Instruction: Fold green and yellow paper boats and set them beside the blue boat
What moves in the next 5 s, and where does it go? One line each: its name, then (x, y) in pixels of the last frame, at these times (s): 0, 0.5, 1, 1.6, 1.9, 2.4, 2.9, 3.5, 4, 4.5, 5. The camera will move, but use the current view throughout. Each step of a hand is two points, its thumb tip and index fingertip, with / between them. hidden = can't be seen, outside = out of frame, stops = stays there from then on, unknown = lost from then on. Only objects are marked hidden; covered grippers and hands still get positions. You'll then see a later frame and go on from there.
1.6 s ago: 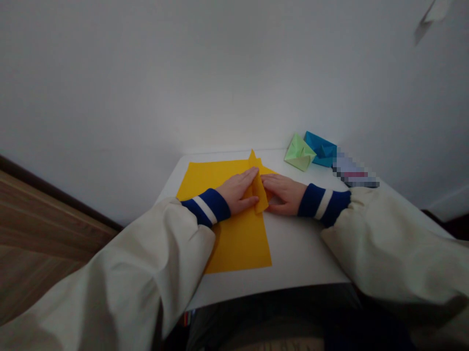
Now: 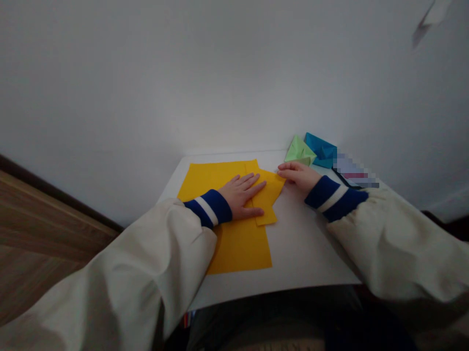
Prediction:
partly folded yellow paper boat: (266, 191) (261, 185) (257, 180) (257, 181) (258, 182) (258, 194) (259, 187) stops
left hand: (262, 213)/(265, 183) (261, 199)/(257, 159) (260, 188)/(255, 149) (252, 180)/(250, 158) (250, 180)/(252, 179) (263, 212)/(269, 184) (254, 197)/(260, 183) (250, 198)/(267, 196) (250, 198)/(270, 200) (250, 198)/(270, 200) (260, 202)/(275, 197)
right hand: (275, 173)/(276, 169) (265, 199)/(255, 179) (268, 192)/(259, 169) (270, 198)/(261, 167) (278, 192)/(260, 171) (282, 193)/(268, 187) (281, 190)/(273, 187) (275, 194)/(273, 195) (273, 193)/(276, 193) (278, 196)/(282, 195) (277, 192)/(284, 194)

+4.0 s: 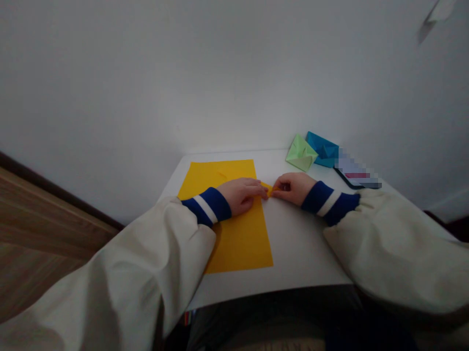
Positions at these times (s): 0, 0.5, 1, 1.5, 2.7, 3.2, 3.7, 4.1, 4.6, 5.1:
left hand: (248, 199)/(268, 201) (248, 199)/(268, 201) (258, 202)/(273, 198) (255, 203)/(264, 203) (260, 204)/(267, 199) (259, 204)/(262, 202) (258, 204)/(259, 204) (256, 200)/(258, 202) (256, 198)/(266, 183) (257, 198)/(267, 182)
right hand: (271, 194)/(275, 193) (276, 196)/(281, 196) (276, 193)/(282, 195) (281, 195)/(291, 193) (276, 198)/(276, 201) (279, 194)/(284, 198) (282, 193)/(287, 199) (278, 192)/(287, 196) (268, 195)/(270, 187) (266, 197)/(265, 189)

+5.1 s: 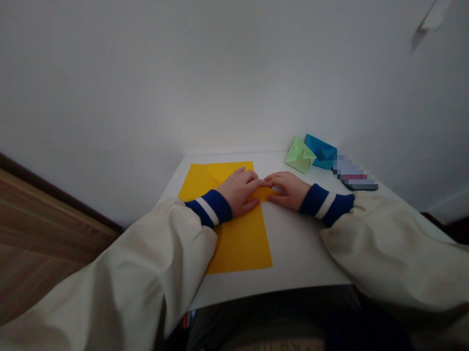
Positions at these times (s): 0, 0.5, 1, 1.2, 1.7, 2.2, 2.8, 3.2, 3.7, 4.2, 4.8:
partly folded yellow paper boat: (257, 191) (246, 174) (245, 176) (247, 185) (255, 199) (259, 206) (255, 194) (259, 195) (258, 197) (261, 196) (262, 194)
left hand: (258, 199)/(268, 184) (247, 174)/(223, 138) (253, 181)/(252, 182) (255, 188)/(260, 185) (248, 193)/(247, 194) (256, 209)/(269, 192) (260, 200)/(252, 180) (259, 198)/(261, 189) (256, 192)/(256, 190) (262, 207)/(263, 195) (262, 205)/(259, 195)
right hand: (267, 198)/(266, 191) (276, 188)/(283, 187) (280, 187)/(281, 182) (280, 184)/(279, 185) (276, 185)/(271, 183) (274, 188)/(269, 184) (277, 192)/(264, 189) (274, 204)/(260, 194) (275, 196)/(269, 191) (276, 193)/(276, 192) (276, 192)/(272, 187)

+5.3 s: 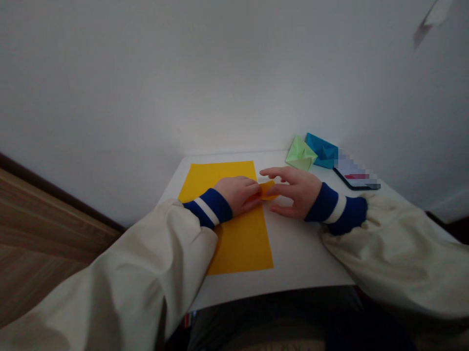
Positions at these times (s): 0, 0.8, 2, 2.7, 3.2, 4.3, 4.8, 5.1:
left hand: (261, 201)/(258, 196) (262, 201)/(261, 200) (263, 202)/(271, 197) (261, 200)/(264, 194) (261, 202)/(269, 201) (258, 193)/(260, 197) (256, 198)/(263, 191) (255, 197)/(262, 188)
right hand: (274, 205)/(267, 194) (269, 199)/(269, 196) (275, 194)/(278, 191) (276, 195)/(277, 193) (275, 195)/(273, 190) (271, 196)/(268, 193) (278, 197)/(276, 199) (277, 197)/(285, 200)

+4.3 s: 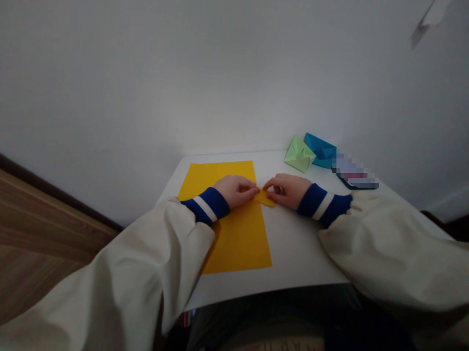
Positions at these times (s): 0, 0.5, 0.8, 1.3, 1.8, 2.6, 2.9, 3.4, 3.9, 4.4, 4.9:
partly folded yellow paper boat: (258, 195) (255, 195) (255, 195) (255, 193) (251, 186) (260, 185) (258, 190) (258, 190) (259, 192) (258, 193) (256, 179)
left hand: (256, 192)/(257, 196) (254, 197)/(261, 190) (253, 196)/(260, 187) (257, 197)/(260, 185) (256, 186)/(254, 184) (257, 188)/(257, 191) (254, 201)/(266, 189) (264, 213)/(265, 185) (263, 217)/(264, 186) (263, 223)/(266, 183) (261, 197)/(257, 195)
right hand: (268, 195)/(266, 192) (275, 196)/(273, 198) (274, 196)/(282, 199) (266, 202)/(266, 193) (267, 195)/(267, 191) (270, 195)/(267, 198) (270, 202)/(265, 204) (272, 215)/(266, 216) (271, 198)/(271, 200) (272, 202)/(264, 195) (269, 201)/(263, 192)

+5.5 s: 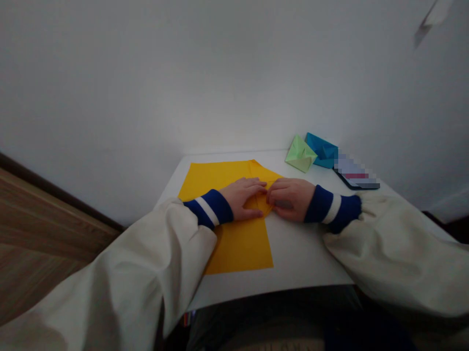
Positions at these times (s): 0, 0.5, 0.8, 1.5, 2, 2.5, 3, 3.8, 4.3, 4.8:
partly folded yellow paper boat: (263, 186) (264, 185) (264, 185) (263, 185) (263, 184) (263, 185) (264, 182) (264, 186) (263, 187) (273, 171)
left hand: (262, 215)/(267, 193) (264, 217)/(268, 189) (267, 212)/(272, 190) (264, 212)/(267, 189) (263, 208)/(267, 190) (260, 206)/(266, 190) (259, 199)/(265, 191) (256, 196)/(255, 178) (256, 186)/(252, 164) (258, 200)/(272, 174)
right hand: (276, 208)/(273, 209) (269, 201)/(268, 202) (267, 200)/(267, 202) (271, 197)/(270, 200) (269, 214)/(268, 215) (270, 203)/(276, 206) (268, 214)/(266, 216) (274, 192)/(273, 172) (271, 198)/(266, 178) (271, 189)/(275, 156)

